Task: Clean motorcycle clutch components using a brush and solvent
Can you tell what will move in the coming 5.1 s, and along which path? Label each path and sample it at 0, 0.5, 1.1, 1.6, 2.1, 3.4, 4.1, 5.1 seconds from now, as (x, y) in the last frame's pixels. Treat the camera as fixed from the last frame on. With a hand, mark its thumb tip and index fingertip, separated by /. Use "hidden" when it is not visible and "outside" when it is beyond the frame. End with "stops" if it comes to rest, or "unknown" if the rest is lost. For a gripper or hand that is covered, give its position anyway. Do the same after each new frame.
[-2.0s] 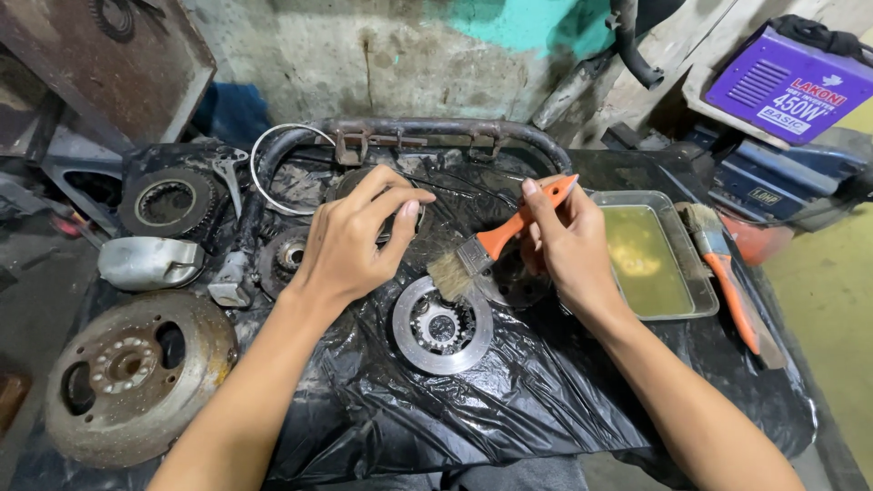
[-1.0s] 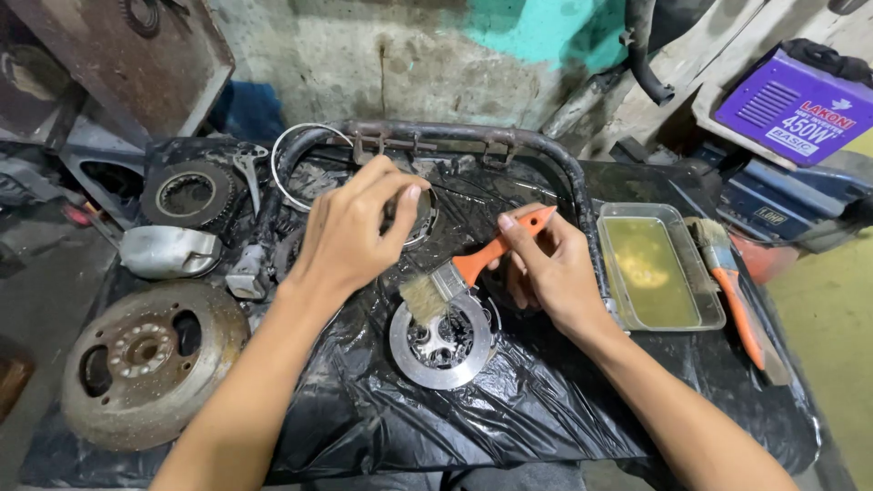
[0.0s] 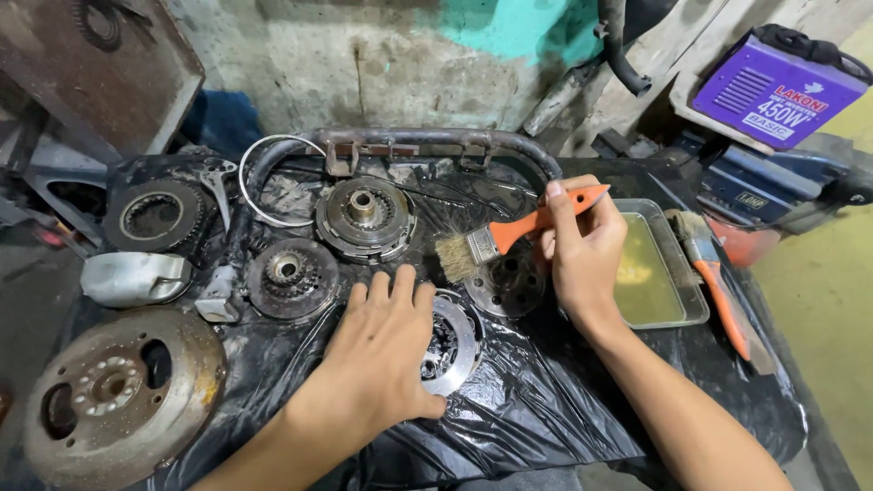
orange-handled paintbrush: (513, 232) (526, 222) (519, 227) (508, 244) (508, 246) (512, 245) (507, 247) (563, 213)
silver clutch ring with inner teeth: (430, 346) (416, 282) (360, 209) (369, 213) (369, 213) (369, 213) (362, 214) (406, 228)
left hand: (438, 407)/(423, 302) (437, 348)/(416, 233) (403, 247)/(338, 170) (404, 282)/(408, 250) (392, 331)/(399, 321) (380, 239)/(384, 220) (394, 252)/(341, 159) (435, 283)/(397, 160)
right hand: (557, 183)/(551, 207) (575, 175)/(569, 199) (562, 184)/(552, 195) (546, 197)/(536, 208) (545, 198)/(537, 209) (552, 195)/(542, 208) (542, 197)/(534, 209) (630, 170)/(621, 186)

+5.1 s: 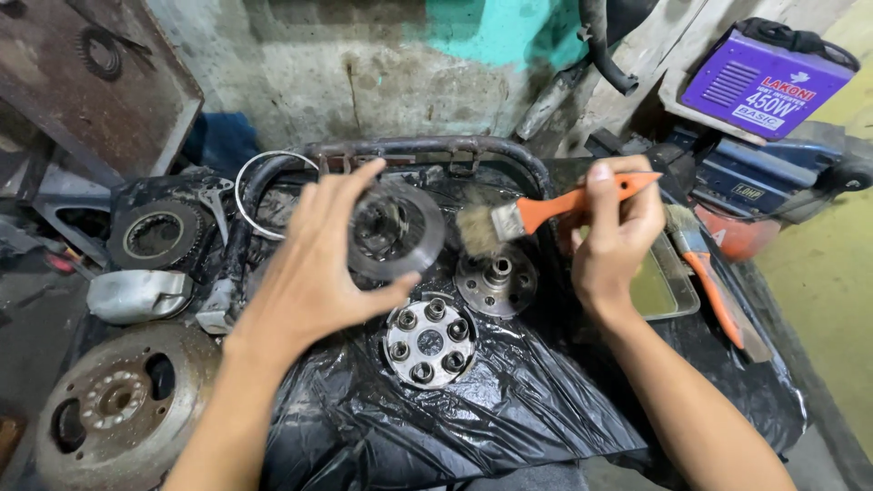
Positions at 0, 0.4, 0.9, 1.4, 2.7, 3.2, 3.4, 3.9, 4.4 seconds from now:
orange-handled paintbrush: (543, 211) (516, 213) (493, 222) (483, 209) (504, 212) (501, 222) (501, 216) stops
silver clutch ring with inner teeth: (390, 233) (422, 245) (425, 241) (422, 236) (396, 221) stops
left hand: (422, 285)/(381, 169) (448, 302)/(416, 170) (447, 292)/(415, 172) (449, 284)/(395, 164) (432, 265)/(359, 147) stops
right hand: (604, 167)/(597, 183) (567, 170)/(563, 188) (537, 186)/(536, 193) (527, 192)/(520, 194) (542, 192)/(544, 198) (540, 197)/(537, 202) (543, 194)/(538, 200) (535, 196)/(531, 198) (531, 197)/(527, 200)

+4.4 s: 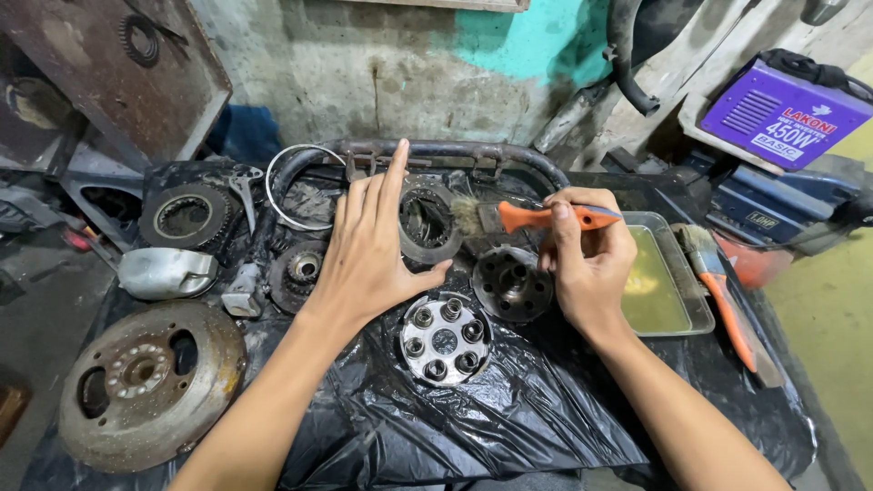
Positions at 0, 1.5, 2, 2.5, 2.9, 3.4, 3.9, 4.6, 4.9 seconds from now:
orange-handled paintbrush: (527, 218) (567, 205) (609, 245) (592, 238) (586, 237) (548, 250) (517, 266) (575, 220) (590, 218)
silver clutch ring with inner teeth: (424, 221) (377, 205) (380, 217) stops
dark perforated clutch hub: (513, 284) (513, 284) (507, 284) (507, 282) (503, 281) (462, 319) (434, 338) (477, 282) (496, 265)
left hand: (457, 263)/(399, 147) (414, 234)/(341, 132) (406, 261)/(352, 153) (409, 255)/(347, 154) (412, 254)/(350, 154) (422, 243)/(350, 150) (408, 226)/(365, 156) (406, 252)/(352, 164) (409, 253)/(354, 160)
right hand: (560, 205)/(555, 207) (566, 196)/(551, 201) (510, 283)/(514, 266) (514, 297)/(519, 268) (516, 287)/(520, 268) (513, 323)/(499, 313) (467, 329)/(461, 330) (520, 280)/(497, 269) (525, 263)/(521, 255)

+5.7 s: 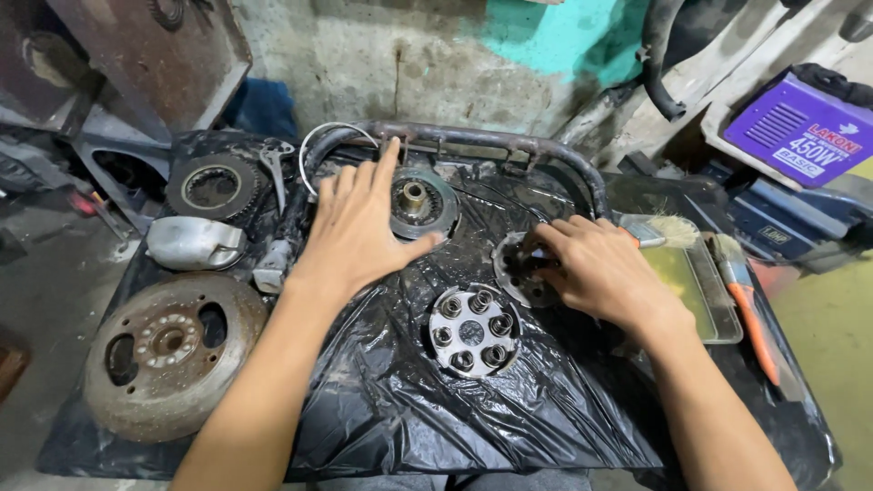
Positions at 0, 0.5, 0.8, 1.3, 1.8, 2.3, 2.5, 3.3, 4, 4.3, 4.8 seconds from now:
orange-handled paintbrush: (625, 237) (648, 224) (643, 224) (637, 229) (593, 232) (510, 256) (520, 236) (524, 240) (590, 206) (580, 208) (594, 218)
metal disc with central gear: (320, 259) (320, 259) (342, 260) (340, 264) (343, 265) (394, 274) (416, 266) (466, 245) (448, 230) (448, 228) (458, 234)
left hand: (440, 247)/(391, 143) (361, 171)/(354, 170) (365, 294)/(349, 236) (365, 283)/(340, 249) (368, 316)/(335, 253) (425, 328)/(407, 239) (433, 324)/(428, 216) (481, 300)/(488, 197) (486, 262)/(451, 177) (482, 267)/(458, 177) (483, 272)/(479, 169)
right hand: (544, 278)/(549, 256) (552, 248)/(567, 242) (551, 256)/(560, 245) (550, 266)/(559, 248) (603, 218)/(595, 189) (559, 231)/(551, 227) (574, 216)/(570, 216) (567, 204)/(550, 219) (662, 181)/(650, 189) (651, 184)/(641, 186) (668, 184)/(666, 187)

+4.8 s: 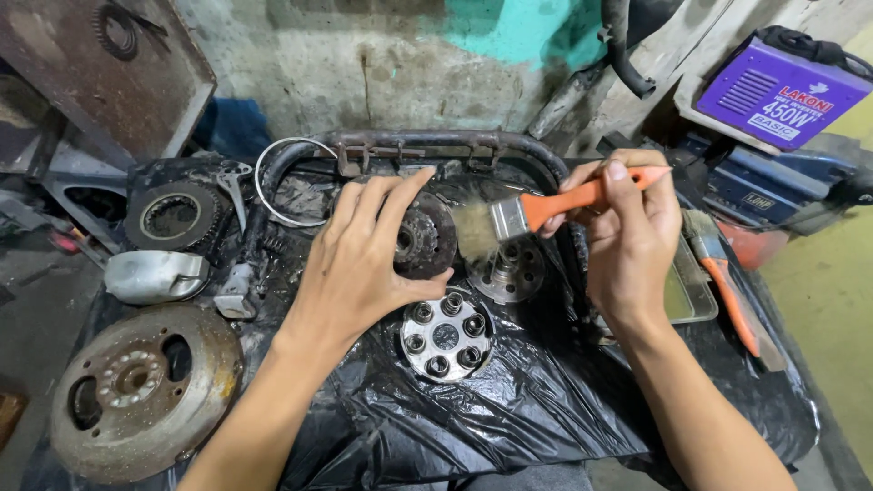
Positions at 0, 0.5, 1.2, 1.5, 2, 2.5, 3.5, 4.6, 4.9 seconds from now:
orange-handled paintbrush: (546, 209) (526, 202) (586, 179) (571, 189) (568, 192) (566, 194) (556, 210) (533, 257) (531, 252)
metal disc with central gear: (413, 237) (420, 240) (437, 293) (451, 332) (456, 334) (452, 328) stops
left hand: (445, 273)/(424, 171) (444, 281)/(445, 169) (435, 357)/(474, 211) (439, 394)/(501, 259) (443, 396)/(508, 268) (417, 356)/(455, 248) (420, 382)/(461, 282) (422, 313)/(440, 305) (414, 313)/(438, 293)
right hand: (613, 167)/(613, 169) (592, 183)/(586, 181) (665, 169)/(661, 172) (638, 181)/(637, 179) (632, 181)/(632, 179) (630, 184)/(630, 182) (612, 196)/(612, 193) (559, 199)/(560, 206) (554, 196)/(554, 204)

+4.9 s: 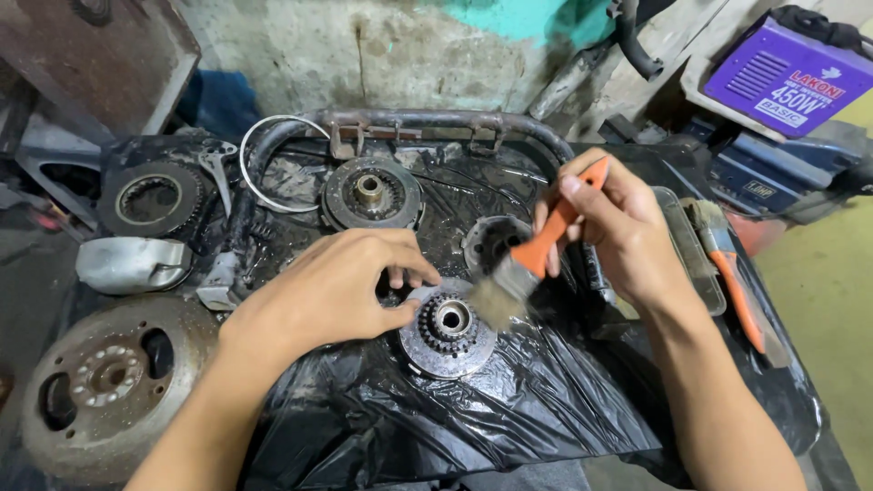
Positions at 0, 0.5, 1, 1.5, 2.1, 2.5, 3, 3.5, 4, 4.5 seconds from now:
orange-handled paintbrush: (537, 245) (534, 247) (534, 241) (519, 238) (512, 235) (511, 235) (445, 304) (448, 270) (528, 245) (534, 248)
left hand: (411, 308)/(437, 286) (413, 302)/(411, 285) (419, 294)/(416, 281) (414, 280)/(423, 267) (418, 292)/(421, 280) (387, 221)/(391, 200) (387, 222)/(400, 201) (390, 222)/(405, 202) (423, 282)/(420, 279) (385, 235)/(393, 241)
right hand: (564, 185)/(564, 193) (561, 179)/(552, 189) (568, 175)/(560, 183) (564, 175)/(553, 183) (557, 176)/(546, 179) (564, 171)/(552, 174) (477, 267)/(464, 258) (490, 222)/(486, 221) (572, 191)/(562, 185) (558, 180)/(545, 185)

